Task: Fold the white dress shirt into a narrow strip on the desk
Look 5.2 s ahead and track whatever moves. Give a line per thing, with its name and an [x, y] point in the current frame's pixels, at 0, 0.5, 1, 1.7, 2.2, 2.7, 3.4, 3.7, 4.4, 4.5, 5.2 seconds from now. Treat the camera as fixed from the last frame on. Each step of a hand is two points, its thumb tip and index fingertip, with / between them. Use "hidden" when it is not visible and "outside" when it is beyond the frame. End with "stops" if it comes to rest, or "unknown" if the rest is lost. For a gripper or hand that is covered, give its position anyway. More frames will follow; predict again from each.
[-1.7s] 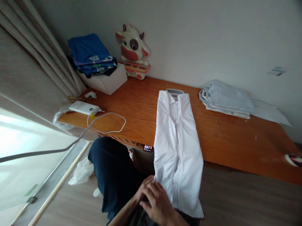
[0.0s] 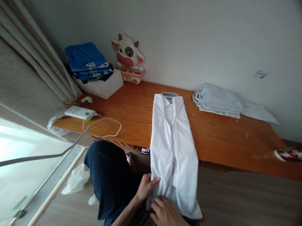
left hand: [161, 178]/[157, 184] [157, 176]/[156, 183] [160, 175]/[160, 178] [161, 184]/[161, 182] [160, 193]/[157, 179] [157, 186]/[156, 178] [175, 178]/[175, 166] [186, 188]/[180, 183] [190, 186]/[187, 188] [186, 184]/[184, 189] [186, 183]/[184, 177]
right hand: [152, 217]/[152, 211] [152, 215]/[152, 210] [152, 217]/[152, 211] [195, 177]/[194, 174] [190, 188]/[190, 182] [192, 187]/[192, 180] [182, 191]/[184, 187] [209, 194]/[209, 190] [197, 197]/[196, 186] [207, 196]/[207, 186] [209, 199]/[208, 186]

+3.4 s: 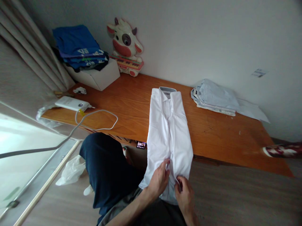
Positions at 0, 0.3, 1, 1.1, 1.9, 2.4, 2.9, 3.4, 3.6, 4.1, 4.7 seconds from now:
left hand: [169, 171]/[170, 160] [179, 181]/[174, 176] [182, 179]/[180, 180] [179, 177]/[177, 181] [180, 176]/[178, 171] unknown
right hand: [175, 183]/[177, 179] [200, 186]/[201, 182] [189, 189]/[189, 178] [198, 187]/[198, 179] [200, 191]/[200, 179] [199, 191]/[198, 180] [176, 189]/[174, 174] [183, 190]/[184, 184] [184, 181]/[185, 176] [188, 174]/[184, 172] [186, 176]/[184, 173]

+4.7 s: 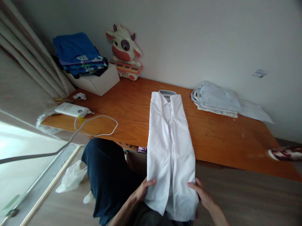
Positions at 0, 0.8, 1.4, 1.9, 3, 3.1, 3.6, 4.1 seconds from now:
left hand: [156, 179]/[158, 175] [161, 195]/[163, 189] [160, 190]/[159, 187] [159, 189]/[159, 179] [158, 195]/[159, 188] unknown
right hand: [189, 182]/[187, 178] [190, 185]/[186, 183] [186, 184]/[192, 169] [166, 162]/[172, 147] [166, 126]/[164, 118] [166, 126]/[164, 118] [164, 127]/[165, 116] [207, 161]/[206, 157]

